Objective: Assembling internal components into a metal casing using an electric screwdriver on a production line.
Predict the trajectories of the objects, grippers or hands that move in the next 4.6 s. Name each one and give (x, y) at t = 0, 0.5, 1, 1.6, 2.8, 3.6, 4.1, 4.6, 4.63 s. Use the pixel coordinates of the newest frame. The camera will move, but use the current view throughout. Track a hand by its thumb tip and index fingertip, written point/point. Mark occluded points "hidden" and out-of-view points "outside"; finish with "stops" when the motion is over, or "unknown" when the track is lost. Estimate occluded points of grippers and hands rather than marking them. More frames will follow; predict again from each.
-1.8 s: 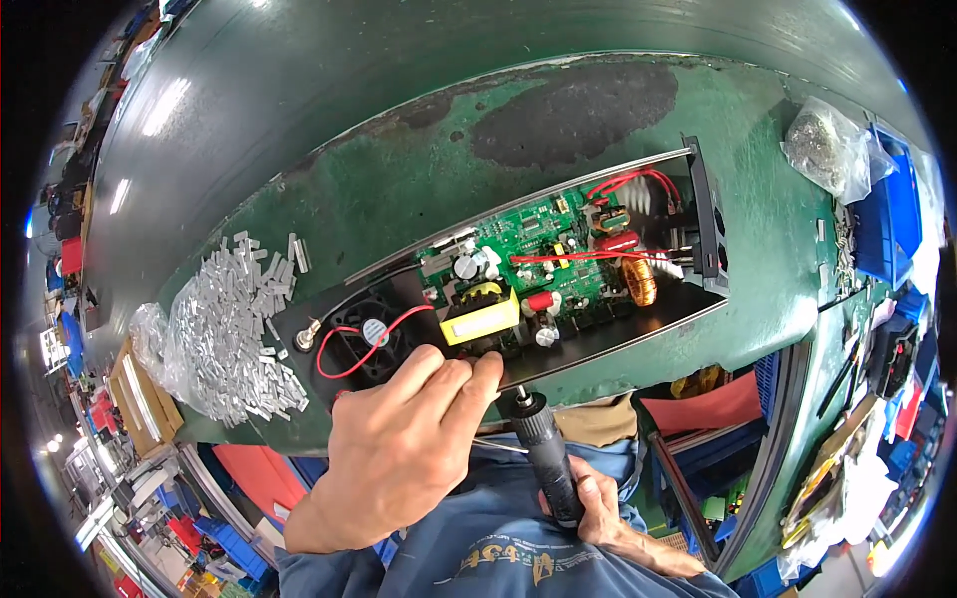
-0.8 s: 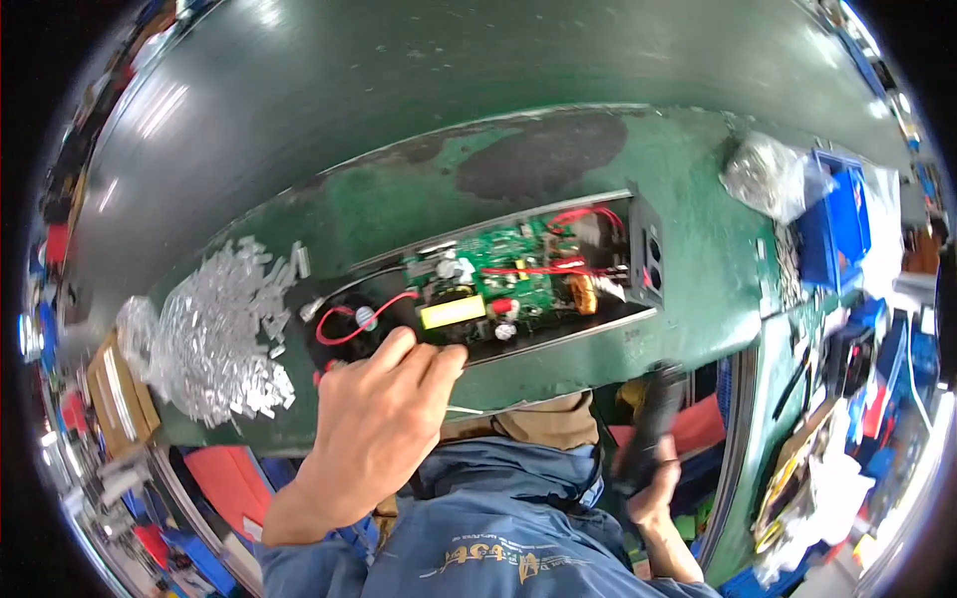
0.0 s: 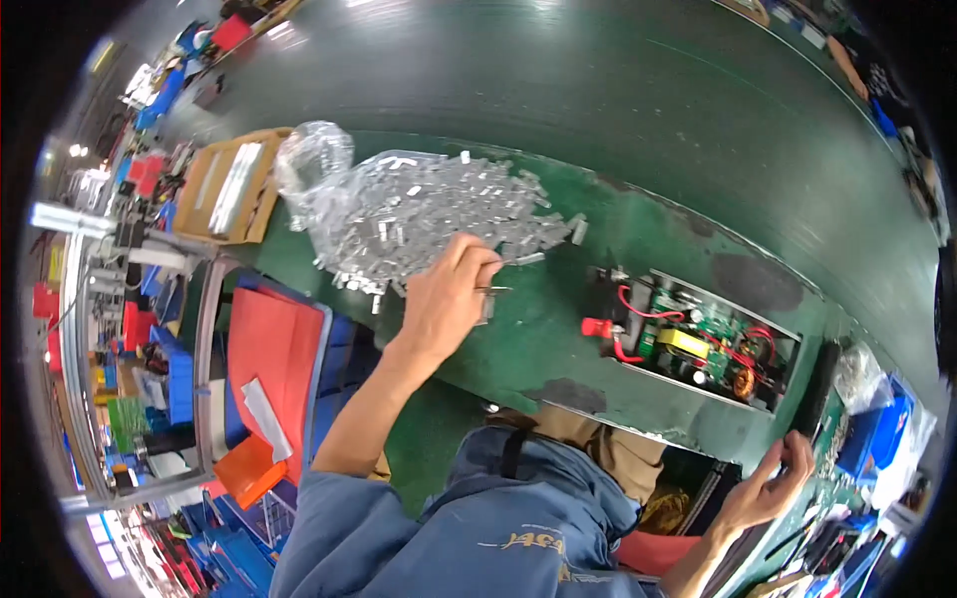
black electric screwdriver: (813, 396) (811, 400) (811, 400) (811, 400) (651, 489) (657, 493) (652, 493) stops
steel tweezers: (490, 289) (576, 437) (698, 374) (699, 368) (694, 384) (695, 388) (693, 396) (692, 421) (690, 421)
small metal clamp strip: hidden (618, 428) (700, 421) (724, 394) (723, 384) (723, 386) (722, 389) (714, 391) (714, 391)
left hand: (486, 272)/(488, 263) (603, 428)/(616, 404) (711, 395)/(706, 372) (705, 385)/(708, 369) (701, 387)/(714, 375) (703, 391)/(714, 378) (699, 394)/(709, 388) (680, 403)/(706, 381) (678, 401)/(703, 380)
right hand: (775, 447)/(788, 434) (624, 440)/(628, 424) (710, 432)/(713, 413) (765, 446)/(781, 436) (652, 525)/(640, 501) (678, 510)/(609, 503) (677, 516)/(603, 500) stops

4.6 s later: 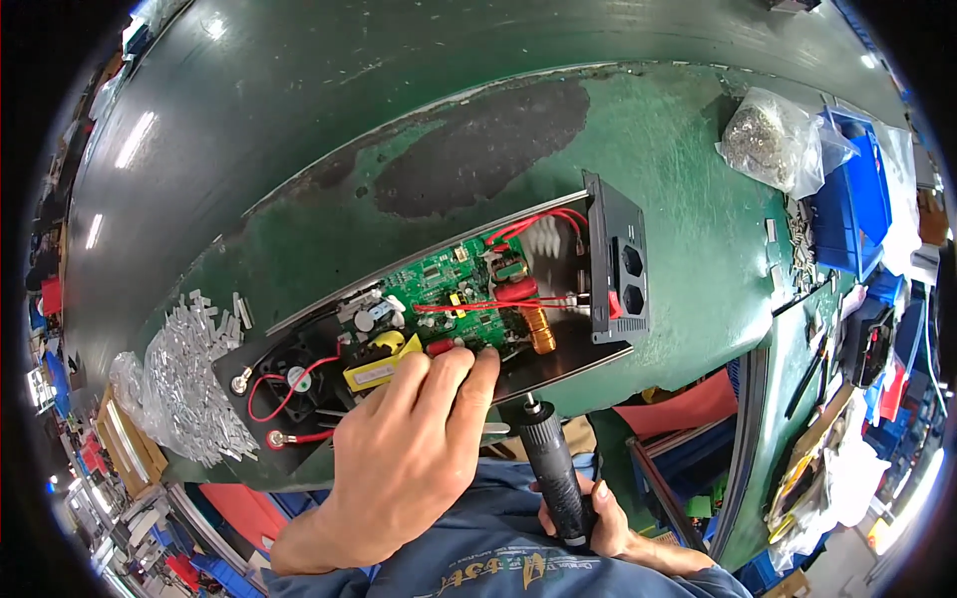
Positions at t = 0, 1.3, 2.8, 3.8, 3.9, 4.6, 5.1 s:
black electric screwdriver: (555, 472) (584, 455) (688, 223) (688, 223) (688, 223) (688, 223) (604, 447)
steel tweezers: (493, 428) hidden (309, 550) (410, 386) (413, 382) (406, 398) (409, 410)
small metal clamp strip: hidden hidden (450, 505) (541, 391) (538, 389) (492, 364) (484, 350)
left hand: (461, 409)/(476, 360) (491, 408)/(492, 376) (251, 560)/(332, 468) (437, 407)/(430, 363) (438, 404)/(431, 363) (435, 393)/(419, 375) (444, 388)/(429, 378)
right hand: (601, 482)/(528, 482) (609, 457)/(544, 473) (455, 495)/(450, 488) (541, 400)/(545, 363) (541, 397)/(545, 360) (685, 309)/(735, 258) (565, 510)/(584, 475)

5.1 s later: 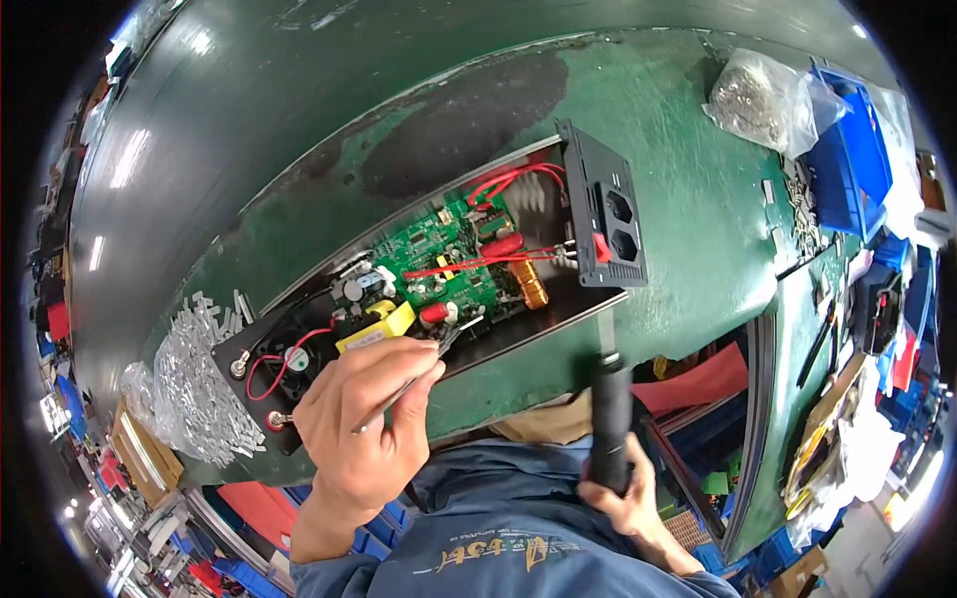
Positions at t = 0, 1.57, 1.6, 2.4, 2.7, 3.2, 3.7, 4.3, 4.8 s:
open metal inverter casing with circuit board: (437, 277) (437, 277) (437, 277) (431, 273) (437, 277) (439, 277) (142, 213) (129, 164) (69, 239)
black electric screwdriver: (610, 423) (538, 444) (538, 443) (532, 446) (531, 450) (538, 461) (569, 436) (556, 415) (558, 422)
steel tweezers: (401, 389) (353, 467) (350, 494) (321, 397) (325, 398) (331, 384) (245, 205) hidden hidden
left hand: (436, 365)/(417, 355) (428, 406)/(405, 384) (429, 412)/(408, 386) (445, 377)/(436, 353) (445, 388)/(454, 338) (446, 396)/(455, 350) (241, 235)/(230, 173) (114, 172)/(110, 174) outside
right hand: (574, 490)/(592, 453) (542, 503)/(532, 470) (542, 502)/(531, 467) (572, 476)/(531, 464) (580, 478)/(529, 466) (569, 455)/(491, 487) (601, 462)/(573, 443) (576, 448)/(561, 435) (555, 499)/(578, 438)

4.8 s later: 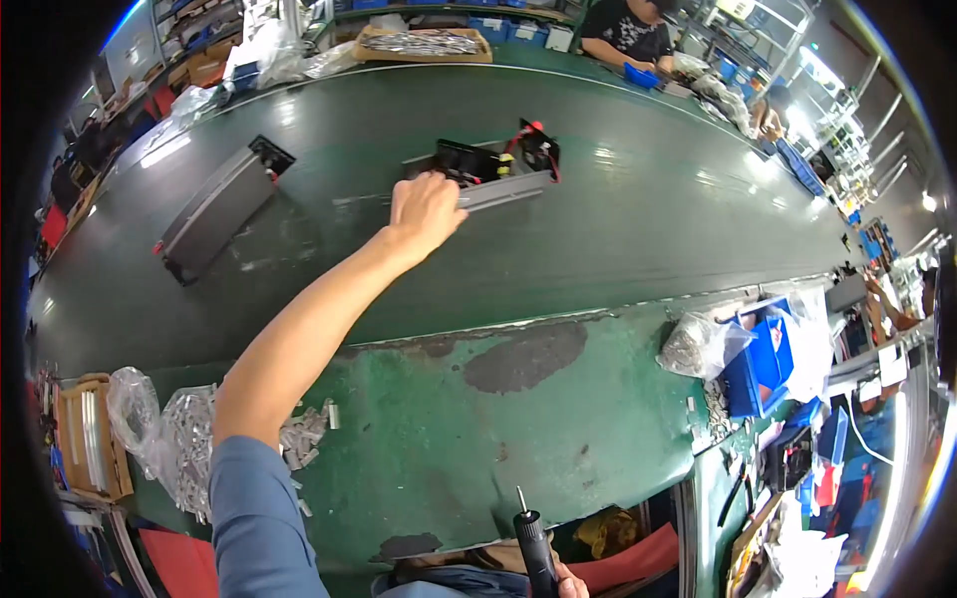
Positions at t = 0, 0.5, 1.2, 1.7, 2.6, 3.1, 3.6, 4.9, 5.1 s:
open metal inverter casing with circuit board: (481, 173) (518, 319) (552, 496) (525, 468) (522, 470) (524, 466) (531, 476) stops
black electric screwdriver: (537, 556) (610, 527) (651, 426) stops
steel tweezers: hidden (412, 329) hidden hidden (392, 521) (432, 477) hidden (438, 545) (387, 500)
black end panel with power sockets: (464, 158) (447, 269) (425, 384) (411, 479) (424, 475) (446, 473) (469, 471) (477, 496) (458, 482)
left hand: (452, 211)/(441, 196) (438, 343)/(420, 319) (492, 517)/(519, 482) (391, 503)/(382, 509) (383, 531)/(418, 477) (476, 513)/(498, 499) (442, 514)/(446, 490) (484, 537)/(463, 481) (430, 496)/(421, 457)
right hand: outside/(551, 569) (633, 550)/(594, 545) (594, 488)/(622, 434) (601, 471)/(603, 436) (610, 455)/(606, 428) (608, 457)/(605, 428) (515, 489)/(525, 455) (484, 437)/(465, 416) (496, 439)/(480, 421)

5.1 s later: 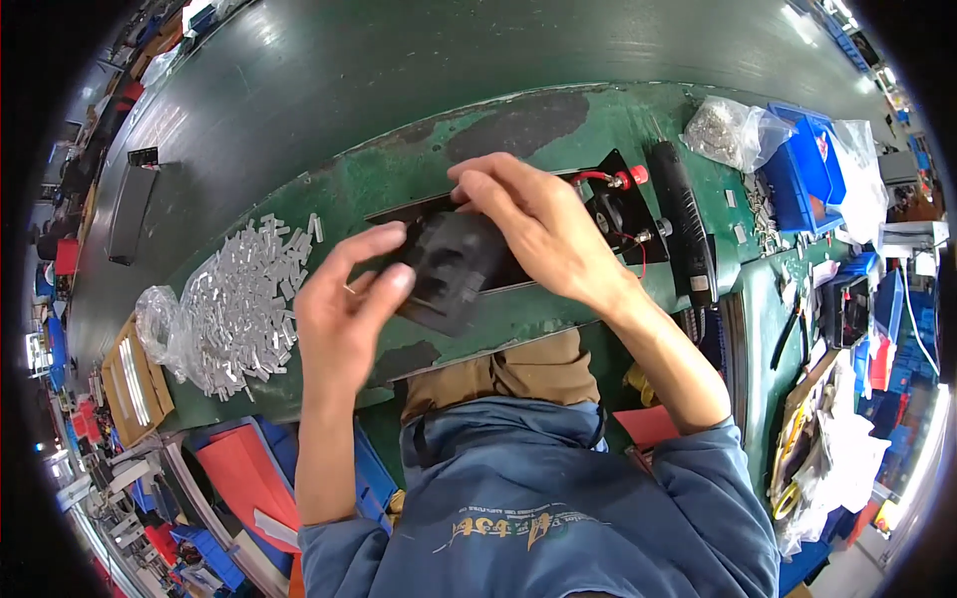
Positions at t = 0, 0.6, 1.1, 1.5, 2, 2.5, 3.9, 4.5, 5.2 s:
open metal inverter casing with circuit board: (520, 239) (520, 239) (502, 226) (513, 241) (510, 230) stops
steel tweezers: (351, 289) (315, 379) hidden hidden hidden hidden (382, 333) (424, 320) (473, 278)
small metal clamp strip: hidden hidden hidden hidden hidden hidden hidden (530, 315) (550, 305)
black end panel with power sockets: (446, 269) (393, 284) (404, 291) (396, 311) (398, 294) (397, 268) stops
left hand: (400, 276)/(389, 233) (333, 329)/(322, 314) (415, 342)/(364, 262) (432, 345)/(370, 302) (424, 342)/(366, 292) (269, 348)/(284, 347) (348, 329)/(340, 305) (440, 311)/(446, 298) (491, 291)/(489, 269)
right hand: (468, 192)/(454, 183) (631, 265)/(634, 233) (642, 211)/(644, 179) (672, 291)/(706, 239) (687, 285)/(715, 251) (762, 174)/(762, 164) (467, 351)/(457, 316) (541, 318)/(534, 296) (560, 310)/(554, 288)

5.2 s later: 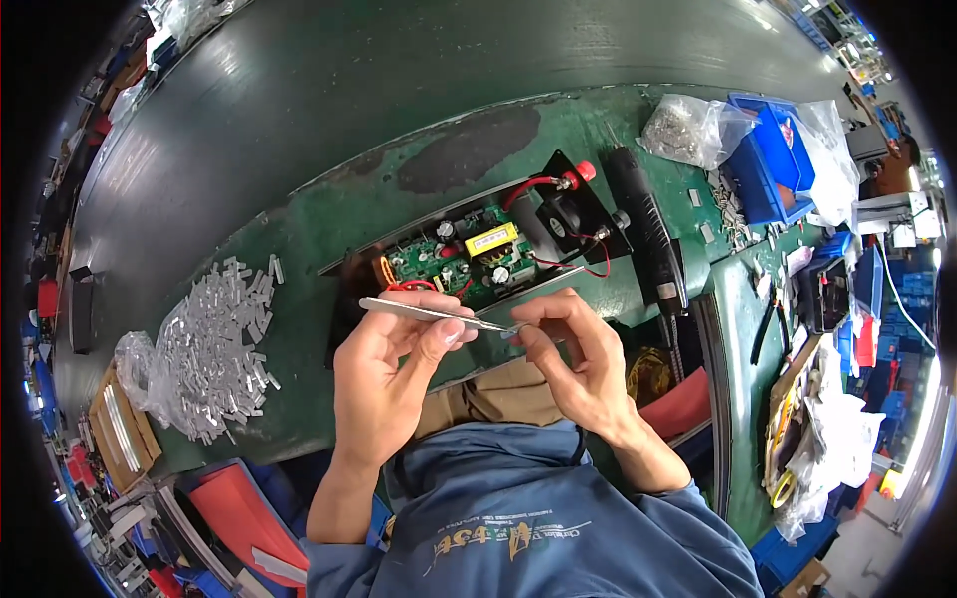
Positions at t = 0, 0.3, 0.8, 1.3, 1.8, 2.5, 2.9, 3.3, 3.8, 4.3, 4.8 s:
black electric screwdriver: (648, 227) (648, 227) (648, 227) (648, 227) (648, 227) (648, 227) (642, 358) (559, 413) stops
steel tweezers: (429, 314) (434, 320) (440, 341) (465, 342) (458, 337) (462, 333) (461, 324) (466, 320) (461, 321) (462, 325) (415, 359)
small metal clamp strip: (513, 330) (522, 321) (499, 288) (509, 288) (508, 289) (511, 288) (509, 285) (513, 285) (509, 286) (510, 285) hidden
left hand: (448, 326)/(445, 303) (456, 328)/(452, 307) (460, 327)/(452, 310) (477, 322)/(476, 300) (474, 318)/(471, 300) (478, 316)/(475, 299) (478, 311)/(476, 293) (478, 310)/(475, 292) (482, 310)/(476, 290) (476, 313)/(478, 297) (470, 316)/(477, 295)
right hand: (524, 335)/(516, 313) (532, 328)/(524, 307) (646, 305)/(658, 284) (590, 319)/(596, 307) (502, 326)/(525, 324) (665, 274)/(697, 235) (609, 417)/(617, 393) (571, 447)/(566, 421) (574, 439)/(566, 417) (597, 429)/(548, 431) (555, 460)/(547, 441)

